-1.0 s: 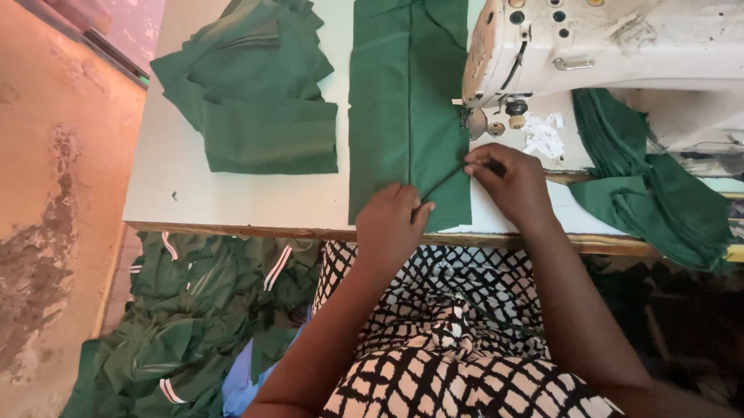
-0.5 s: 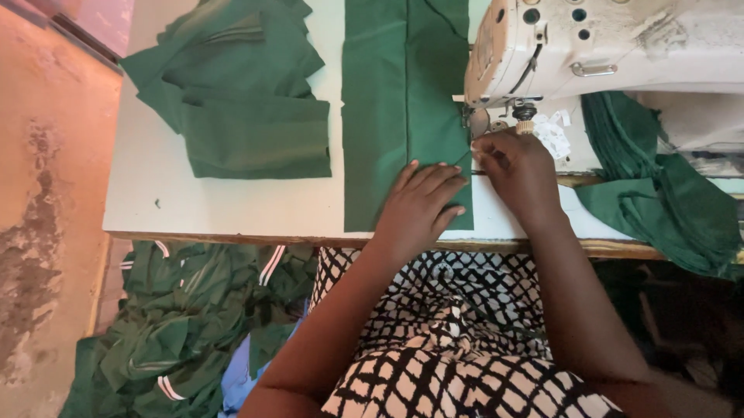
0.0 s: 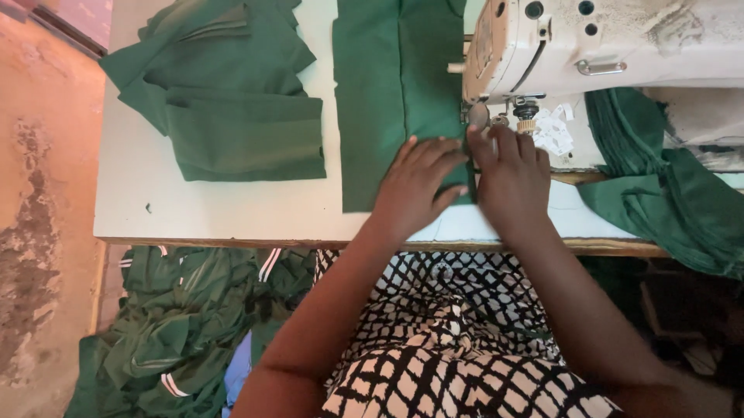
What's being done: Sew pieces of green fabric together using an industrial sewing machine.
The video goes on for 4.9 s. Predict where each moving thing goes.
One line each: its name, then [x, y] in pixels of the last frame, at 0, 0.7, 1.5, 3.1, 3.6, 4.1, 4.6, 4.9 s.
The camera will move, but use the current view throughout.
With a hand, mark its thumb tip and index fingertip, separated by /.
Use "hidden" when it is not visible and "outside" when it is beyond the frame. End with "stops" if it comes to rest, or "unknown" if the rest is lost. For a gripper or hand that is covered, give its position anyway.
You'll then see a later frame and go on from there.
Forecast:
green fabric panel with seam: [401, 98] [394, 57] [398, 30] [416, 35] stops
green fabric panel with seam: hidden hidden hidden [583, 263] [420, 224] [415, 240] [419, 232] [419, 232]
small green fabric piece: hidden hidden hidden hidden hidden [669, 210] [550, 249] [533, 237]
left hand: [464, 189]/[465, 157] [452, 133]/[456, 105] [417, 88]/[424, 62] [447, 203]/[453, 180] [355, 148]/[372, 146] [442, 212]/[452, 183] [534, 258]/[554, 222] [528, 249]/[497, 253]
right hand: [486, 161]/[474, 134] [743, 169]/outside [511, 213]/[512, 185] outside/[699, 170] [403, 317]/[388, 284] [653, 231]/[660, 202] [577, 262]/[556, 249] [573, 233]/[583, 213]

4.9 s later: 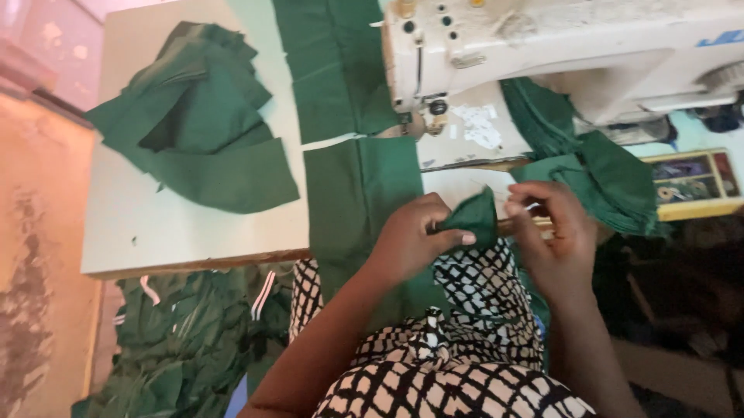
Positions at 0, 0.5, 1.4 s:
small green fabric piece: [472, 218] [438, 223] [403, 155]
left hand: [469, 229]/[445, 238] [435, 186]/[415, 230] [391, 153]/[381, 127]
right hand: [501, 208]/[506, 189] [445, 218]/[453, 212] [417, 194]/[421, 187]

